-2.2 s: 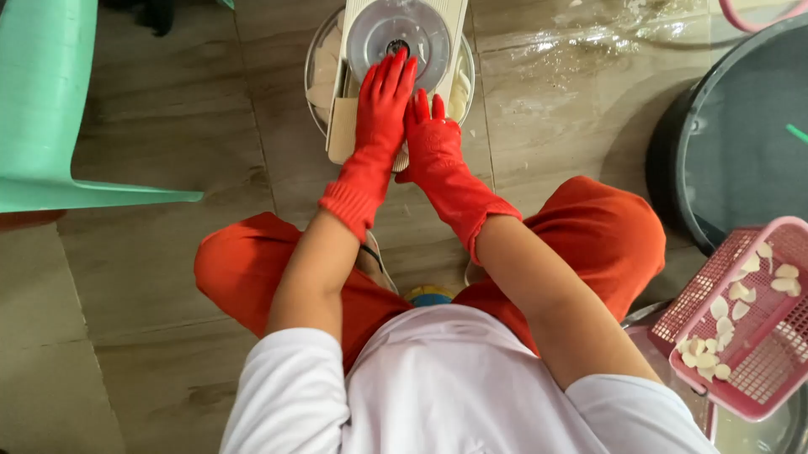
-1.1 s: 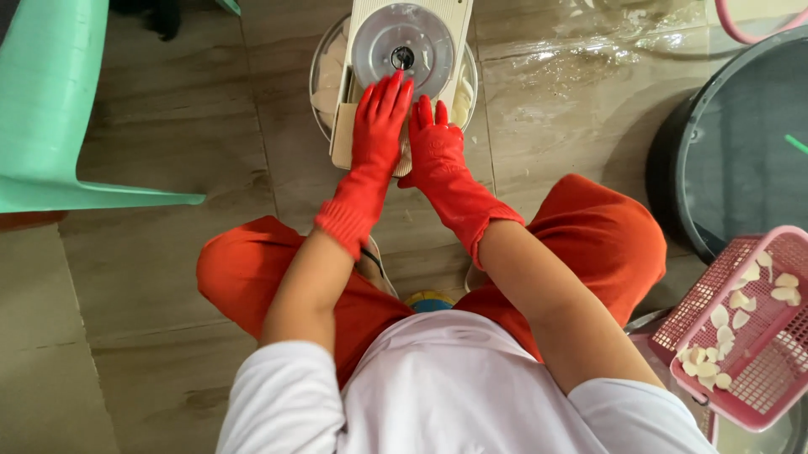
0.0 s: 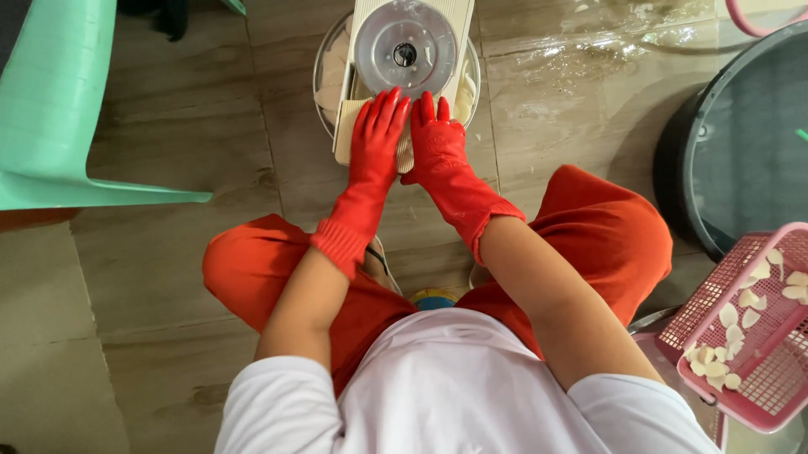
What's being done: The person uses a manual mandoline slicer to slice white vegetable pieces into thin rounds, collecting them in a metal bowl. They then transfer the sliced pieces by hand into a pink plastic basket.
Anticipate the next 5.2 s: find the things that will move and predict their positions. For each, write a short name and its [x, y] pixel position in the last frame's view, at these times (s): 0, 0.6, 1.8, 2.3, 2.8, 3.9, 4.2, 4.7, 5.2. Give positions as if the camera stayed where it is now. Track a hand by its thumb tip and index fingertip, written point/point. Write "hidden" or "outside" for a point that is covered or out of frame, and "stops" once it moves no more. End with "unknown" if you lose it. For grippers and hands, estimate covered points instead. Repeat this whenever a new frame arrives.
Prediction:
left hand: [405, 128]/[408, 98] [410, 112]/[417, 89] [417, 103]/[402, 64] [408, 36]/[398, 15] [422, 132]/[414, 93] [422, 129]/[418, 91] [429, 66]/[417, 31] [434, 68]/[423, 34] [426, 93]/[420, 56]

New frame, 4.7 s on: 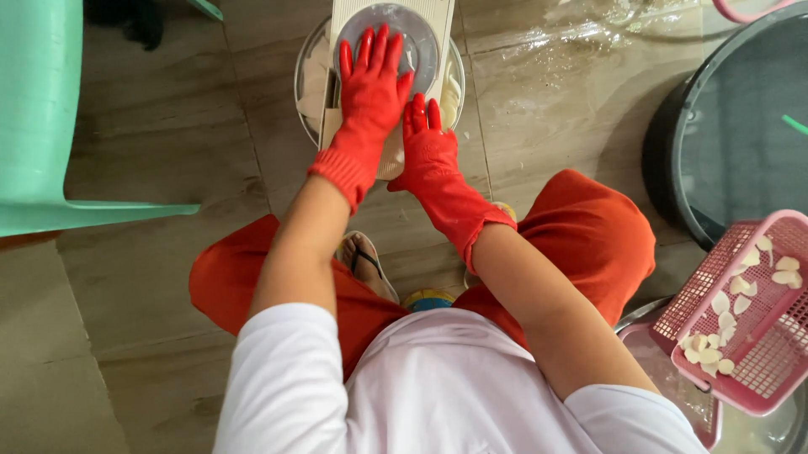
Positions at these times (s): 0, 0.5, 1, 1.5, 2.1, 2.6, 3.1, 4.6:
left hand: [410, 70]/[397, 36] [404, 96]/[395, 59] [404, 124]/[394, 85] [401, 124]/[387, 86] [397, 129]/[386, 89] [402, 98]/[389, 63] [402, 62]/[389, 26] [399, 107]/[388, 68]

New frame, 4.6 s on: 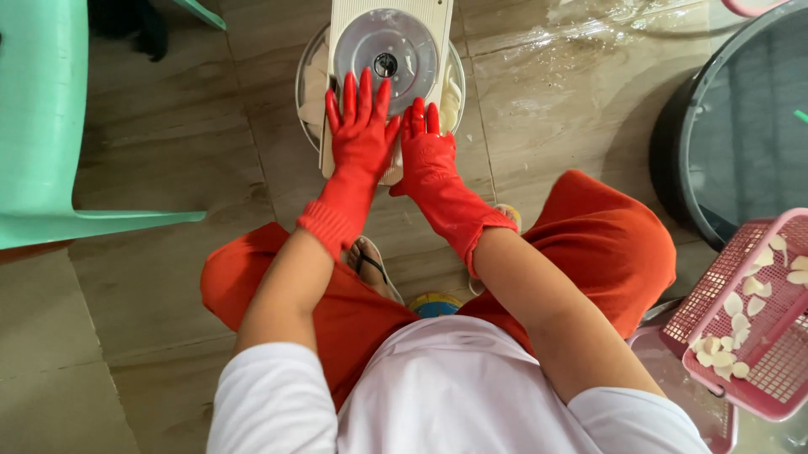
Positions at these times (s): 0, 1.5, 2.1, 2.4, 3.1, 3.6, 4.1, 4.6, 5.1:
left hand: [399, 116]/[386, 79] [398, 67]/[380, 36] [385, 169]/[384, 135] [385, 166]/[388, 123] [413, 163]/[414, 127] [404, 167]/[407, 153] [425, 181]/[415, 160] [409, 189]/[413, 160] [357, 181]/[357, 159]
right hand: [397, 193]/[406, 111] [399, 192]/[411, 108] [395, 181]/[436, 107] [415, 173]/[461, 138] [436, 185]/[465, 163] [421, 180]/[401, 185] [412, 175]/[402, 179] [442, 163]/[428, 152] unknown

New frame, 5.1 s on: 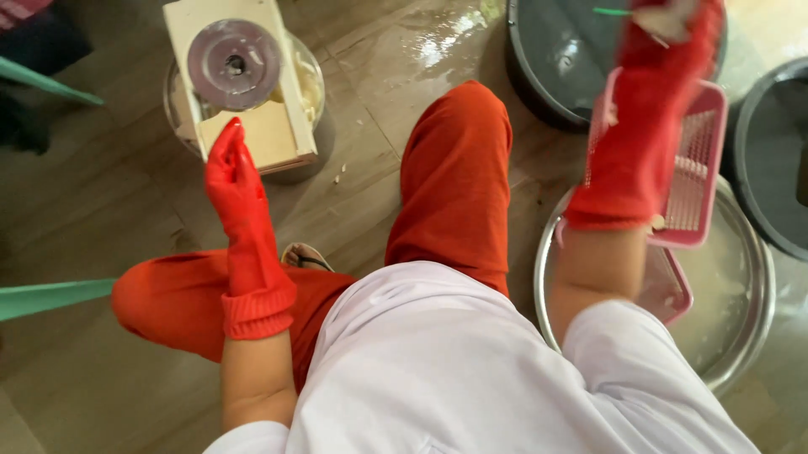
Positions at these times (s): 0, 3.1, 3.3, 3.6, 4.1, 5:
cream mandoline slicer: [239, 78] hidden [16, 174] [42, 233] [67, 267] [63, 236]

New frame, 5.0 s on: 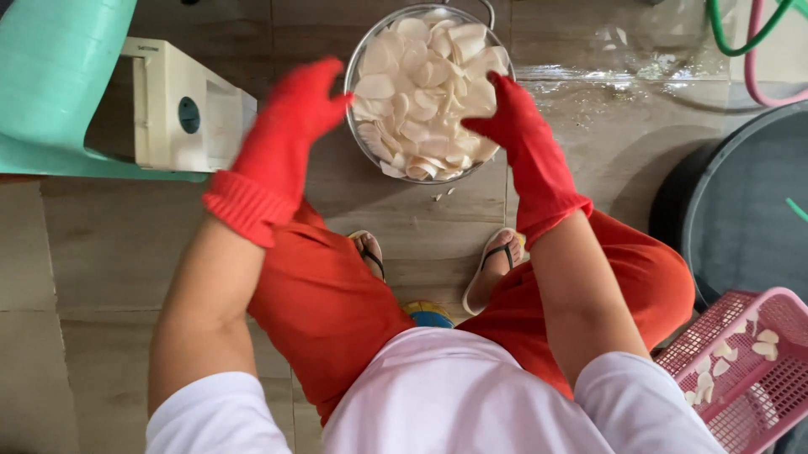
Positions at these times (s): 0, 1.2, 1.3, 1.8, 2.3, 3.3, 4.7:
metal pot of vegetable slices: [429, 95] [429, 95] [429, 95] [431, 101] [448, 92] [611, 149] [666, 188]
left hand: [347, 102]/[335, 66] [406, 84]/[383, 55] [380, 108]/[345, 91] [377, 174]/[360, 150] [377, 171]/[366, 147] [517, 92]/[515, 80] [486, 97]/[460, 77]
right hand: [466, 129]/[486, 74] [468, 86]/[475, 61] [474, 110]/[493, 85] [480, 50]/[502, 23] [504, 31]/[491, 35] [647, 205]/[627, 210] [747, 233]/[744, 237]

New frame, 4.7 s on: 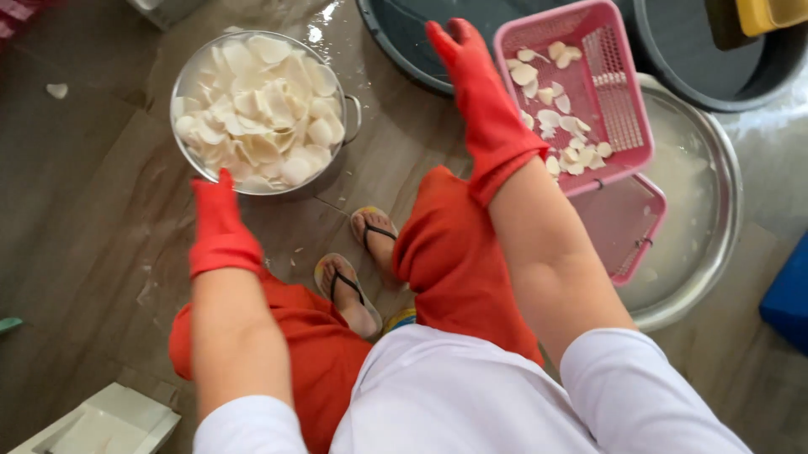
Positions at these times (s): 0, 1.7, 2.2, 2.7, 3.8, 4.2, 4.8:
pink plastic basket with vegetable scraps: [574, 98] [574, 98] [574, 98] [574, 98] [595, 165] [593, 180] [572, 198]
empty pink plastic basket: [612, 227] [669, 281] [635, 246] [582, 191] [371, 73] [312, 68] [408, 96]
left hand: [213, 164]/[185, 175] [160, 371]/[150, 354] [97, 317]/[73, 303] [290, 213]/[288, 181] [254, 94]/[223, 70] [216, 106]/[190, 97] [351, 89]/[370, 75]
right hand: [434, 33]/[452, 27] [752, 237]/[738, 250] unknown

